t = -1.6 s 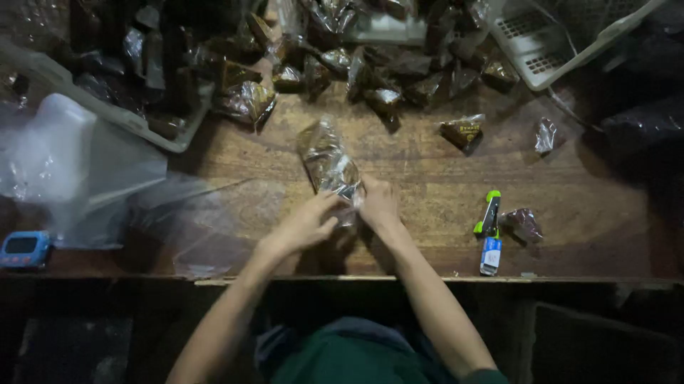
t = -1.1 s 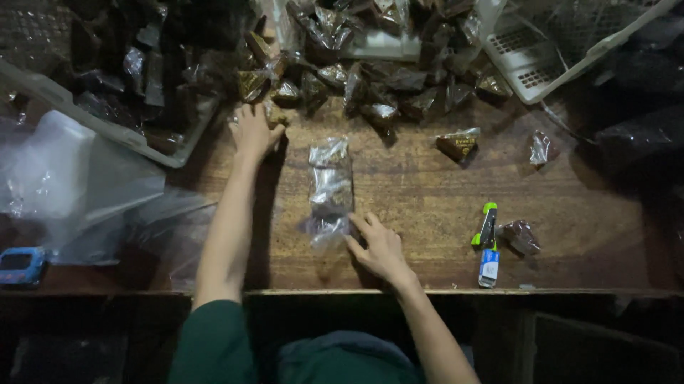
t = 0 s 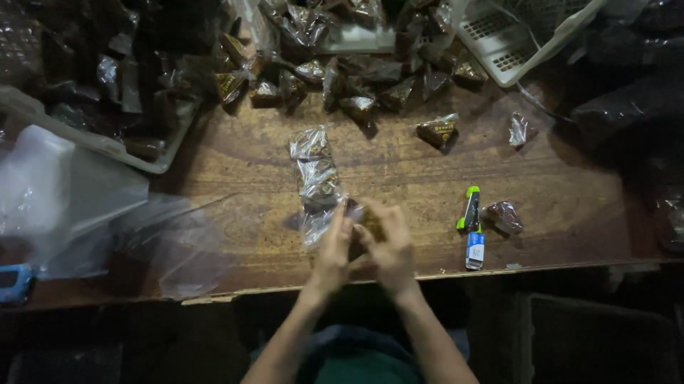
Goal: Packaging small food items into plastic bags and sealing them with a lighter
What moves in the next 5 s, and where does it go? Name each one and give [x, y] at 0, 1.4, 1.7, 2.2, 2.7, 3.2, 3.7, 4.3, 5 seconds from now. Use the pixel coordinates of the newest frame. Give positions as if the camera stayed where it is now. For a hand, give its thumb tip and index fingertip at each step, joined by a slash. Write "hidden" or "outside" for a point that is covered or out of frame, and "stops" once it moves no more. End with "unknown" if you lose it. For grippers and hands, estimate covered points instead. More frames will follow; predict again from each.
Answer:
clear plastic bag of snacks: [316, 181] [325, 185] [324, 188] [314, 188] [353, 209] [392, 238] [399, 228] [388, 179] [380, 193]
left hand: [346, 223]/[350, 203] [345, 229]/[337, 222] [355, 241]/[346, 220] [365, 256]/[361, 246] [359, 208]/[368, 173] [400, 254]/[403, 232] [398, 233]/[408, 211] [402, 161]/[396, 145] [375, 238]/[374, 240]
right hand: [352, 226]/[361, 200] [369, 210]/[366, 209] [374, 206]/[370, 201] [367, 215]/[350, 233] [382, 232]/[362, 228] [468, 234]/[447, 187] [461, 232]/[443, 200] [394, 104]/[430, 96] [387, 222]/[398, 215]

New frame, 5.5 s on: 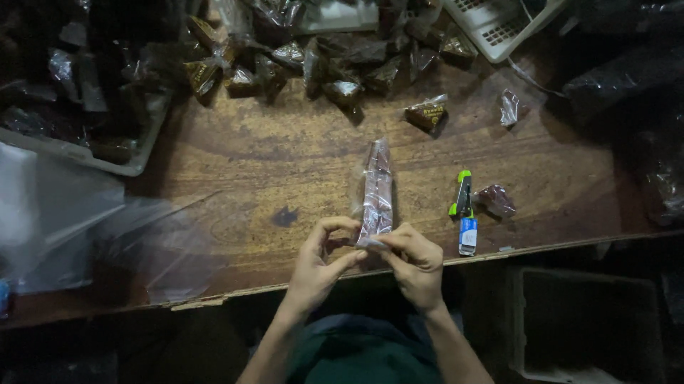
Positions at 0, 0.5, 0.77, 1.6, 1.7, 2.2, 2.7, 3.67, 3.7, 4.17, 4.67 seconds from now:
clear plastic bag of snacks: [375, 194] [371, 192] [376, 190] [385, 181] [384, 182] [378, 174] [379, 171] [339, 178] [340, 177] [357, 228] hidden
green and black stapler: [462, 194] [462, 194] [462, 194] [450, 194] [452, 209] [432, 222] [427, 221] [425, 189] [421, 188] [428, 212] [428, 212]
left hand: [367, 257]/[355, 227] [361, 233]/[360, 243] [364, 249]/[369, 236] [404, 232]/[396, 226] [406, 232]/[400, 227] [404, 225]/[400, 219] [406, 217]/[403, 211] [340, 203]/[287, 169] [338, 204]/[293, 169] [374, 222]/[344, 175] [373, 224]/[371, 195]
right hand: [372, 248]/[373, 239] [374, 252]/[371, 237] [378, 249]/[376, 241] [443, 175]/[436, 195] [449, 178]/[439, 200] [432, 192]/[422, 212] [426, 186]/[420, 212] [410, 187]/[420, 170] [408, 186]/[421, 164] [364, 283]/[369, 249] outside/[670, 84]

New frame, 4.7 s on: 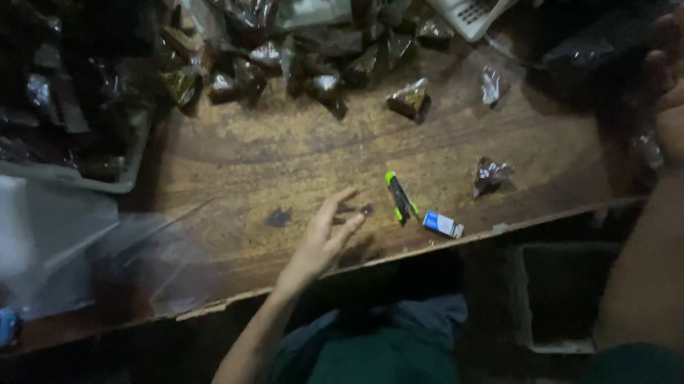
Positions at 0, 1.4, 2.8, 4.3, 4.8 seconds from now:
wrapped triangular brown snack: hidden hidden [334, 174] [339, 207] [359, 224]
left hand: [358, 223]/[354, 194] outside [311, 154]/[309, 140] [256, 239]/[244, 221] [245, 245]/[232, 233]
right hand: [665, 82]/[633, 56] [436, 254]/[436, 248] [347, 174]/[343, 164] [335, 224]/[329, 193] [362, 242]/[355, 210]

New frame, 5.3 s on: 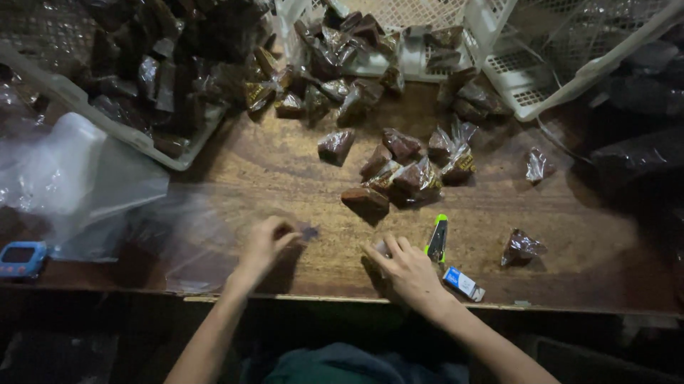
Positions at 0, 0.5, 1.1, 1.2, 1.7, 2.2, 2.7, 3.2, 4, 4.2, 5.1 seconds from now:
clear plastic bag of snacks: [244, 211] [280, 190] [276, 199] [277, 199] [271, 191] [283, 213] [283, 213] [283, 213] [283, 211] [274, 217] [299, 199]
wrapped triangular brown snack: [379, 256] [367, 268] [327, 230] [310, 224] [308, 217] [287, 217] [287, 217] [287, 217] [290, 215] [288, 216] hidden
wrapped triangular brown snack: [366, 202] [366, 202] [366, 202] [366, 202] [366, 202] [368, 201] [408, 235] [426, 222] [365, 260] [349, 247] hidden
wrapped triangular brown snack: [409, 179] [409, 179] [409, 179] [409, 179] [409, 179] [409, 179] [409, 179] [415, 200] hidden hidden hidden
left hand: [300, 237]/[293, 228] [310, 256]/[321, 241] [318, 254]/[310, 260] [322, 252]/[315, 263] [312, 240]/[307, 248] [354, 215]/[353, 182] [409, 190]/[404, 179] [414, 231]/[415, 198] [328, 243]/[317, 204] [330, 230]/[330, 204] [315, 239]/[328, 195]
right hand: [376, 268]/[367, 247] [365, 276]/[357, 257] [320, 230]/[322, 218] [322, 231]/[320, 231] [301, 224]/[316, 219] [393, 243]/[390, 240] [410, 237]/[422, 219] [427, 233]/[433, 224] [367, 270]/[367, 234] [344, 258]/[348, 202] [333, 244]/[344, 252]

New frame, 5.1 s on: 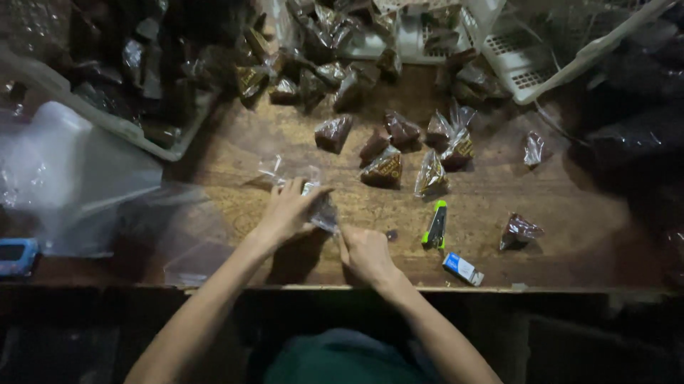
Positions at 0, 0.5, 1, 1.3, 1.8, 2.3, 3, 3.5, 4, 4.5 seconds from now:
wrapped triangular brown snack: [383, 169] [383, 169] [383, 169] [388, 166] [422, 226] [428, 218] [420, 239] [390, 227] [389, 236] [376, 249]
wrapped triangular brown snack: [373, 147] [373, 147] [373, 147] [373, 147] [380, 137] [378, 175] [391, 220] [379, 228] hidden hidden
left hand: [316, 231]/[328, 188] [289, 221]/[295, 205] [331, 226]/[319, 225] [393, 186]/[395, 160] [386, 159]/[387, 126] [384, 195]/[370, 180] [399, 238]/[382, 191] [386, 234]/[372, 202] [337, 252]/[326, 211] [324, 246]/[333, 216]
right hand: [335, 236]/[345, 244] [311, 227]/[308, 185] [328, 217]/[323, 183] [404, 230]/[408, 215] [415, 219]/[434, 197] [431, 219]/[438, 206] [434, 228]/[424, 217] [394, 238]/[394, 214] [390, 244]/[397, 213] [386, 270]/[378, 234]

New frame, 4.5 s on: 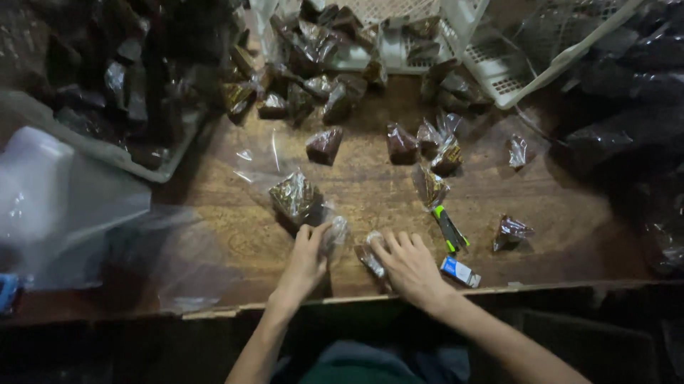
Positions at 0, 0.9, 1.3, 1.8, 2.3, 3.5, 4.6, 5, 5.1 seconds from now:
wrapped triangular brown snack: [373, 256] [330, 229] [318, 224] hidden hidden hidden hidden hidden hidden
wrapped triangular brown snack: [402, 144] [402, 144] [402, 144] [402, 144] [402, 144] [394, 227] hidden hidden hidden
wrapped triangular brown snack: [324, 145] [324, 145] [324, 145] [324, 145] [405, 214] [389, 220] hidden hidden hidden
left hand: [321, 256]/[329, 226] [333, 258]/[326, 266] [330, 266]/[321, 274] [340, 222]/[335, 208] [414, 196]/[407, 182] [386, 229]/[391, 203] [340, 253]/[328, 210] [328, 243]/[332, 198] [324, 244]/[333, 202]
right hand: [384, 276]/[374, 241] [331, 233]/[335, 228] [323, 236]/[326, 224] [359, 256]/[350, 249] [409, 226]/[418, 210] [388, 246]/[400, 213] [334, 220]/[332, 230] [345, 247]/[357, 260] [339, 254]/[352, 269]

